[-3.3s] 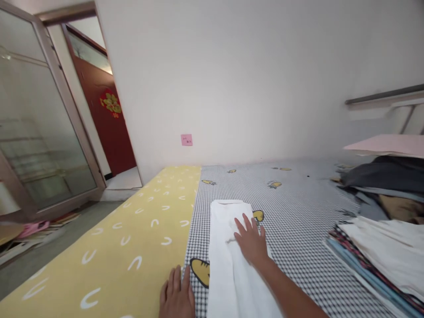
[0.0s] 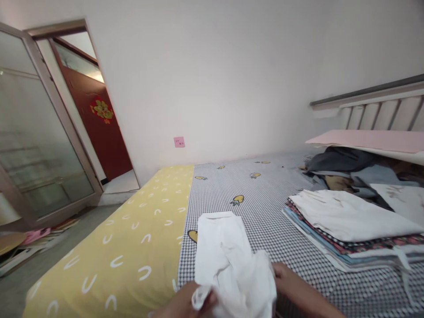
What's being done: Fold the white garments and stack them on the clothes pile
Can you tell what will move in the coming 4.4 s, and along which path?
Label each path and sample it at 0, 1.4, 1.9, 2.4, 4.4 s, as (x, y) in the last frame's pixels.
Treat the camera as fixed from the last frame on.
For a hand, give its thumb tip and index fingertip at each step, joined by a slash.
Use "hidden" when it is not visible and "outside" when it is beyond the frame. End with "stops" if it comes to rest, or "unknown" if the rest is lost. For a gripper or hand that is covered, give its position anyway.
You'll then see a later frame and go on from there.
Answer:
white garment: (231, 263) (223, 253) (226, 249) stops
right hand: (254, 268)/(249, 275) (223, 235)/(220, 225) (225, 238)/(221, 228) (231, 233)/(227, 223) (242, 281)/(217, 263)

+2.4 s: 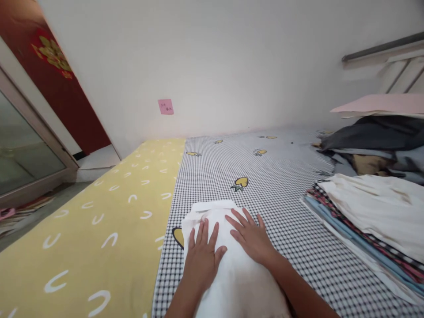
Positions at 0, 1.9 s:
right hand: (230, 230)/(224, 216) (248, 310)/(210, 277)

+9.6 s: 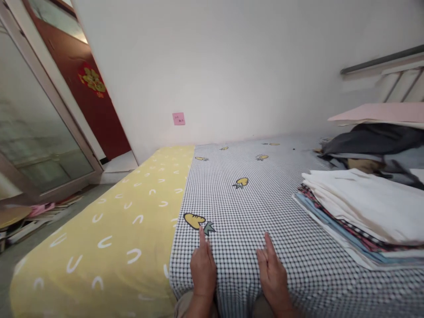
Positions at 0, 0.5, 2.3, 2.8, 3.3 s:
white garment: (372, 201) (372, 201) (372, 201) (362, 183) (248, 261)
right hand: (258, 252)/(264, 234) (257, 246)/(261, 230) (327, 190)/(318, 182) (332, 168)/(331, 172) (280, 309)/(271, 293)

